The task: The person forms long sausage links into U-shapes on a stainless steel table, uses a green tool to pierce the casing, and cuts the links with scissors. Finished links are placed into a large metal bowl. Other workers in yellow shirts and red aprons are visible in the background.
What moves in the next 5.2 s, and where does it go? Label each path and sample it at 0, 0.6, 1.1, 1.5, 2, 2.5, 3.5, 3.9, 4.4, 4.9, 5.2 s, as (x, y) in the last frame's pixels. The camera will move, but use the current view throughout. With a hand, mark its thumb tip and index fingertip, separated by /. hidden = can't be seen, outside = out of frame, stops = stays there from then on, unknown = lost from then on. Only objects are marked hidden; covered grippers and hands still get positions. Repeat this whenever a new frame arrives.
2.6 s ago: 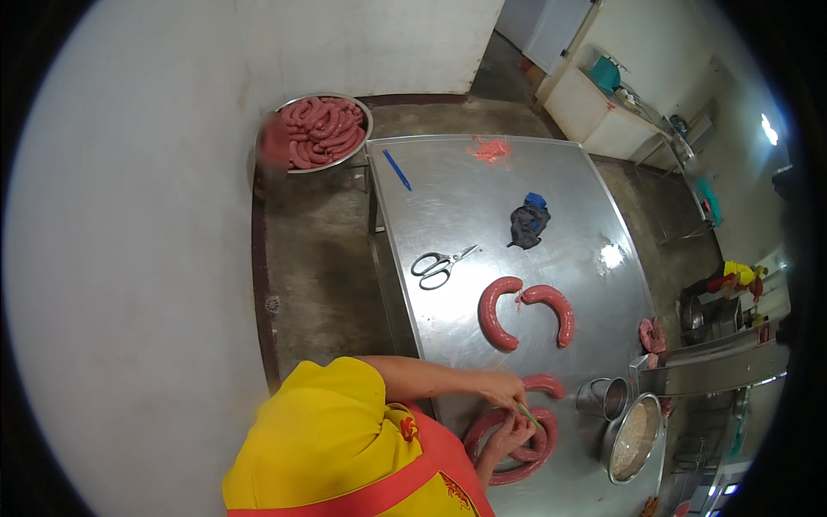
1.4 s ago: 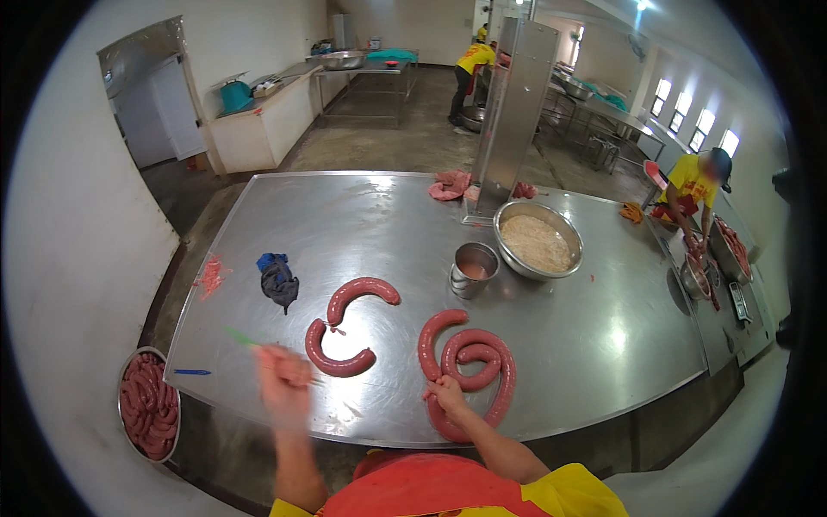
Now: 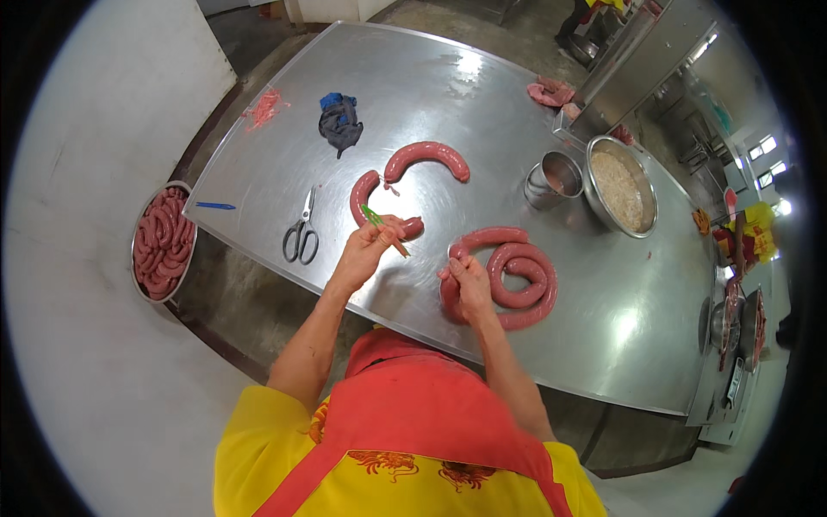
green netting needle with string: (385, 231) (333, 230) (333, 230) (333, 230) (333, 230) (333, 230) (330, 224) (421, 255) (397, 234) (361, 273) (344, 275)
black-handled scissors: (304, 230) (307, 222) (329, 263) (421, 289) (313, 253) (301, 225) (298, 240) stops
long pink sausage: (507, 278) (505, 278) (499, 281) (497, 279) (485, 318) (512, 346) (489, 307) (494, 316) stops
left hand: (390, 226)/(400, 235) (306, 237)/(299, 229) (339, 271)/(337, 259) (410, 306)/(410, 278) (314, 262)/(305, 241) (314, 234)/(303, 221) (341, 217)/(331, 224) (415, 267)/(417, 253) (385, 231)/(389, 210) (341, 255)/(358, 244) (328, 270)/(342, 250)
right hand: (452, 261)/(453, 269) (446, 268)/(454, 252) (443, 261)/(447, 263) (442, 242)/(442, 243) (560, 272)/(564, 267) (516, 359)/(528, 348) (467, 304)/(477, 298) (417, 293)/(419, 252) (427, 282)/(416, 265) (478, 277)/(479, 276) (460, 304)/(470, 294)

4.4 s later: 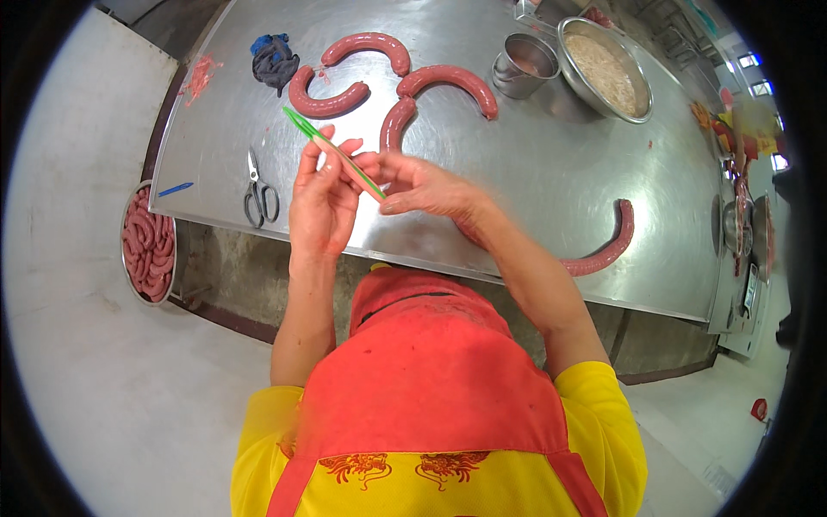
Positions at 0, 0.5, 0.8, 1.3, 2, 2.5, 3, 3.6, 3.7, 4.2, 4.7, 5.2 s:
green netting needle with string: (336, 154) (315, 207) (286, 216) (324, 235) (377, 178) (311, 140) (406, 198) (247, 144) (315, 178) (420, 190) (275, 160) (393, 188)
long pink sausage: (470, 233) (470, 233) (473, 228) (458, 227) (408, 211) (439, 230) (436, 237) (443, 228) (450, 236) (432, 232) (445, 236) (441, 221)
left hand: (320, 155)/(323, 131) (288, 195)/(308, 177) (268, 217)/(281, 189) (325, 244)/(336, 241) (392, 183)/(388, 169) (327, 164)/(338, 158) (404, 212)/(402, 204) (274, 147)/(292, 159) (319, 189)/(327, 201) (421, 195)/(419, 184) (284, 165)/(300, 165) (396, 197)/(400, 186)
right hand: (387, 200)/(373, 184) (458, 183)/(458, 182) (442, 217)/(452, 204) (433, 213)/(430, 222) (441, 206)/(443, 200) (429, 201)/(429, 204) (438, 198)/(438, 198) (422, 203)/(422, 210) (426, 199)/(421, 208) (428, 199)/(427, 196) (418, 208)/(421, 217) (432, 198)/(437, 197)

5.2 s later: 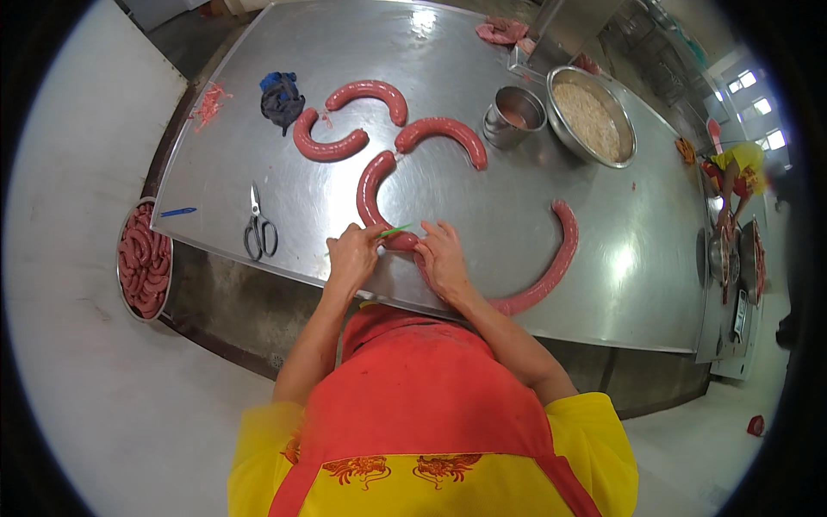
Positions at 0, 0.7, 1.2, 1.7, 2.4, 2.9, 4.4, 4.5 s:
green netting needle with string: (385, 233) (327, 285) (244, 301) (294, 292) (436, 192) (314, 316) (433, 277) (371, 242)
long pink sausage: (426, 265) (433, 274) (439, 283) (430, 278) (433, 285) (441, 285) (448, 285) (436, 275)
left hand: (387, 242)/(392, 231) (326, 288)/(323, 294) (242, 296)/(247, 289) (307, 300)/(309, 298) (429, 217)/(430, 198) (316, 325)/(320, 338) (428, 284)/(433, 285) (370, 243)/(386, 252)
right hand: (420, 243)/(425, 242) (436, 233)/(425, 238) (428, 246)/(431, 255) (425, 243)/(425, 243) (425, 243)/(419, 251) (428, 249)/(426, 256) (439, 226)/(433, 231) (431, 230)/(430, 235)

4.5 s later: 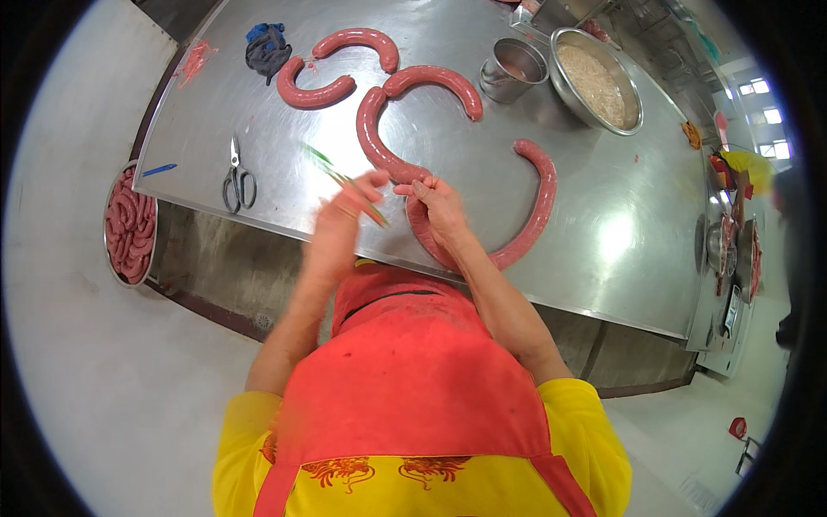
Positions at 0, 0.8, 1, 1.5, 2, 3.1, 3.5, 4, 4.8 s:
green netting needle with string: (348, 186) (410, 202) (424, 197) (104, 161) (391, 199) (276, 173) (277, 162) stops
black-handled scissors: (238, 177) (238, 177) (238, 177) (238, 177) (238, 177) (238, 177) (252, 177) (351, 228) (248, 168)
long pink sausage: (423, 229) (428, 240) (436, 256) (420, 234) (427, 245) (437, 245) (428, 251) (428, 243) (485, 228)
left hand: (345, 187)/(364, 198) (393, 209)/(399, 193) (429, 226)/(436, 221) (118, 152)/(146, 168) (377, 213)/(382, 195) (259, 173)/(256, 174) (265, 185)/(259, 175) (360, 255)/(372, 218) (252, 189)/(239, 169)
right hand: (419, 181)/(418, 187) (434, 215)/(455, 186) (426, 195)/(414, 201) (410, 182)/(410, 189) (433, 216)/(448, 191) (404, 188)/(409, 180) (404, 193)/(404, 197) (412, 181)/(399, 177) (483, 237)/(494, 217)

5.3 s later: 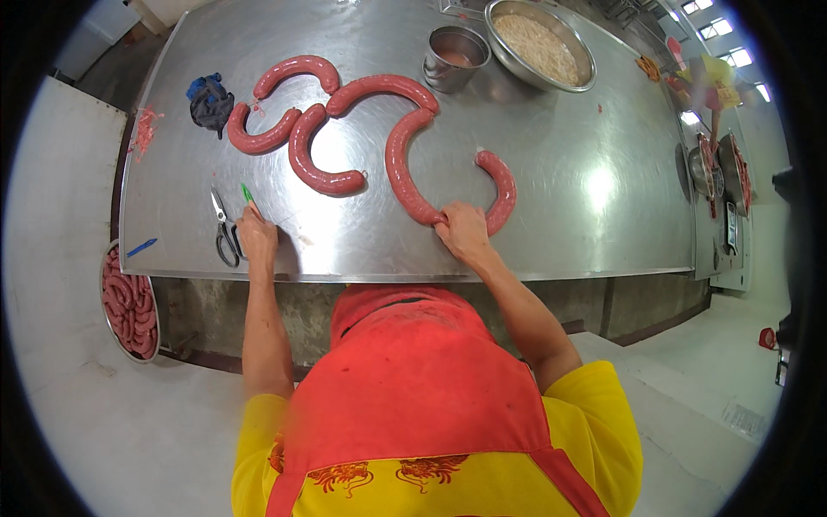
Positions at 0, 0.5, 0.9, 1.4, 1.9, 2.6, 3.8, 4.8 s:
green netting needle with string: (253, 207) (302, 198) (271, 219) (276, 242) (357, 268) (377, 159) (257, 94) (457, 230)
long pink sausage: (446, 217) (437, 225) (437, 225) (423, 228) (425, 219) (423, 219) (424, 214) (411, 192)
left hand: (264, 220)/(251, 207) (317, 223)/(315, 202) (267, 218)/(282, 202) (254, 232)/(280, 212) (356, 270)/(362, 272) (352, 151)/(368, 147) (295, 113)/(308, 123) (454, 237)/(460, 224)
right hand: (440, 226)/(444, 216) (349, 249)/(340, 234) (440, 204)/(438, 198) (416, 234)/(424, 226) (420, 217)/(415, 224) (417, 212)/(417, 220) (422, 208)/(420, 215) (431, 199)/(417, 204)

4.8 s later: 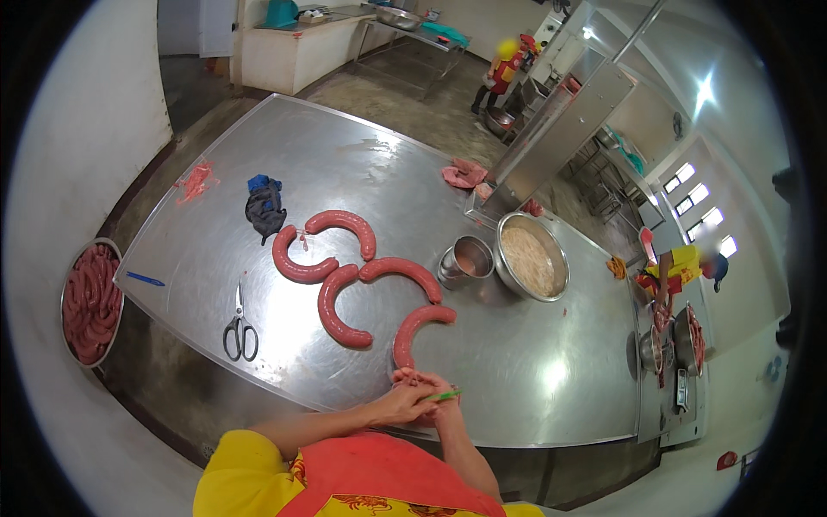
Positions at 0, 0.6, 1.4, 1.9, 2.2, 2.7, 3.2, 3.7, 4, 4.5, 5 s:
green netting needle with string: (435, 398) (392, 400) (391, 395) (364, 368) (285, 257) (385, 373) (369, 375) (334, 349) (308, 367) (279, 418) (379, 351)
long pink sausage: (406, 362) (403, 386) (396, 368) (403, 365) (402, 349) (385, 329) (386, 310) (386, 312) (383, 314) (383, 306) (382, 303)
left hand: (431, 403)/(437, 394) (389, 390)/(387, 384) (393, 395)/(396, 392) (366, 298)/(363, 305) (286, 249)/(286, 260) (392, 380)/(391, 368) (376, 384)/(374, 373) (331, 325)/(337, 327) (304, 342)/(311, 343) (288, 413)/(292, 410) (368, 359)/(371, 348)
right hand: (417, 371)/(404, 371) (406, 382)/(404, 374) (395, 363)/(388, 366) (396, 360)/(397, 365) (397, 348)/(394, 348) (405, 400)/(411, 381) (392, 398)/(394, 397) (368, 379)/(365, 388) (366, 388)/(369, 395) (358, 364)/(358, 364) (352, 363)/(348, 360)

